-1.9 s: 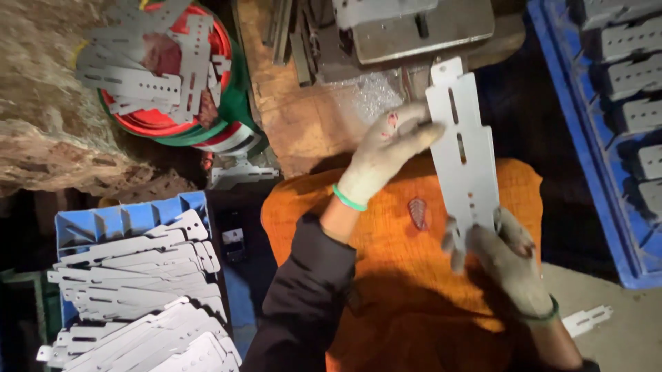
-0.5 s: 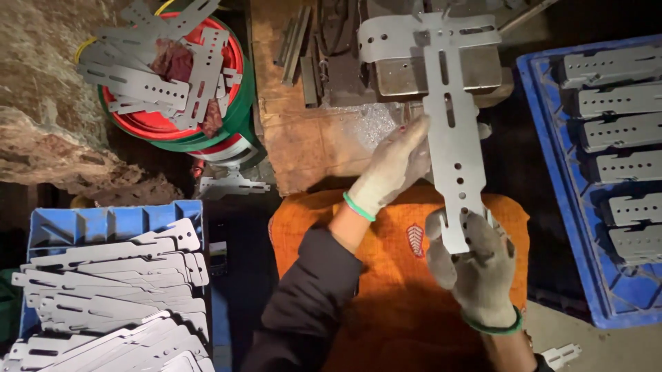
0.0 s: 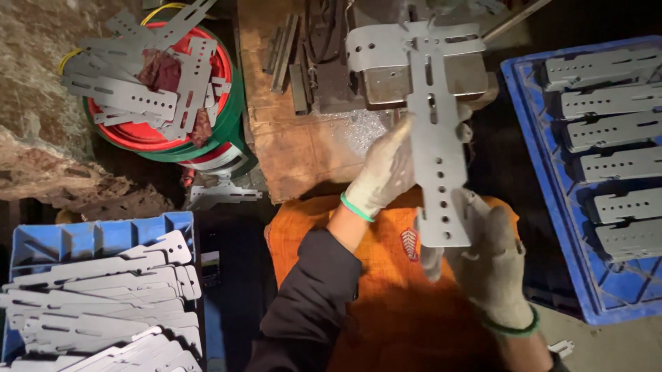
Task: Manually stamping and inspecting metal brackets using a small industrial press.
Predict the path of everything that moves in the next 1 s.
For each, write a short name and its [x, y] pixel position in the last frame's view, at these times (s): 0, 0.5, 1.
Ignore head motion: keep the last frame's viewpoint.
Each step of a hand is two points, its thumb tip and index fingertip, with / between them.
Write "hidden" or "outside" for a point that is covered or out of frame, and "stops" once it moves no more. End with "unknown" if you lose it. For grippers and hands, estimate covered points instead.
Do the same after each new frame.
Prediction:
slotted gray metal bracket: [437, 139] [413, 135] [413, 143]
black-handled press lever: [519, 17] [519, 17] [539, 16]
left hand: [414, 114]/[453, 108] [396, 111]/[428, 109] [385, 116]/[417, 111]
right hand: [488, 206]/[432, 211] [577, 60]/[610, 10] [512, 20]/outside

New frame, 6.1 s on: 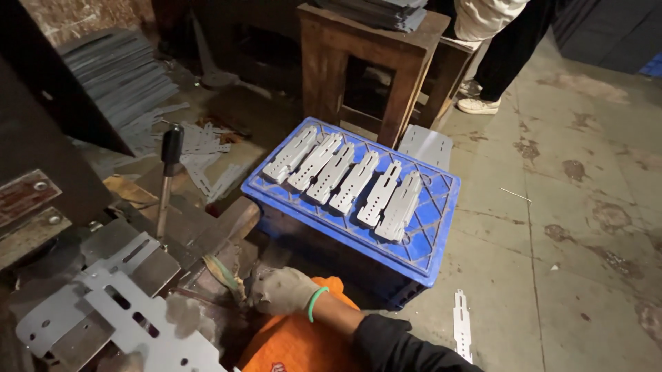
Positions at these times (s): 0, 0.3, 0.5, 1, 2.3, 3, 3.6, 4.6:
slotted gray metal bracket: hidden [216, 328] [229, 313] [244, 310] [246, 319] [254, 320] [273, 316] [397, 221]
right hand: [259, 306]/[261, 297] [258, 309]/[261, 301] [257, 309]/[260, 301] [261, 309]/[265, 301] [267, 308]/[264, 302] [284, 352]/[251, 341] outside [388, 247]/[374, 242]

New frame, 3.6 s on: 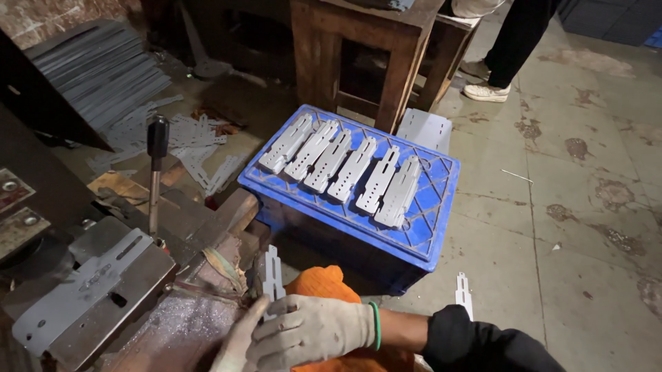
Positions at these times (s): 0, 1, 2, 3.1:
slotted gray metal bracket: [273, 300] [394, 203] [384, 184] [375, 181]
left hand: [257, 300]/[276, 306] [295, 313]/[300, 307] [297, 311]/[301, 311] [268, 312]/[268, 308]
right hand: [287, 363]/[262, 363] [386, 229]/[372, 225] [379, 196]/[366, 197] [421, 333]/[427, 311]

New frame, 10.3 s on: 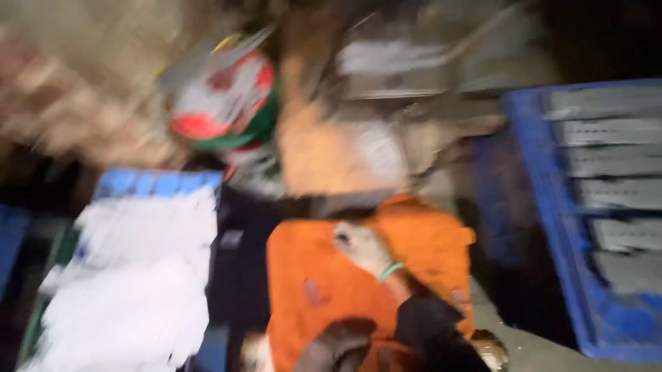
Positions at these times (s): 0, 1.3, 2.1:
left hand: outside/[358, 363] [164, 361]/[140, 290] [169, 340]/[149, 293]
right hand: [332, 242]/[333, 236] [325, 224]/[324, 221] [319, 230]/[318, 225]

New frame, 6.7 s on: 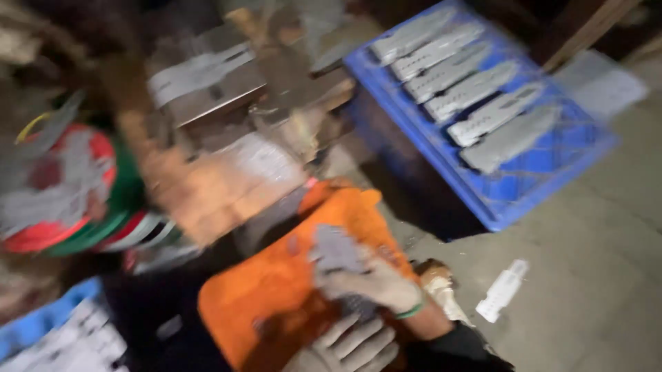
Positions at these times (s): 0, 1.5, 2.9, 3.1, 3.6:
bunch of gray metal brackets: [343, 274] [383, 271] [382, 277] [387, 271] [384, 268]
right hand: [330, 286]/[313, 257] [386, 304]/[373, 249] [412, 295]/[381, 257] [419, 270]/[401, 255] [379, 307]/[377, 266]

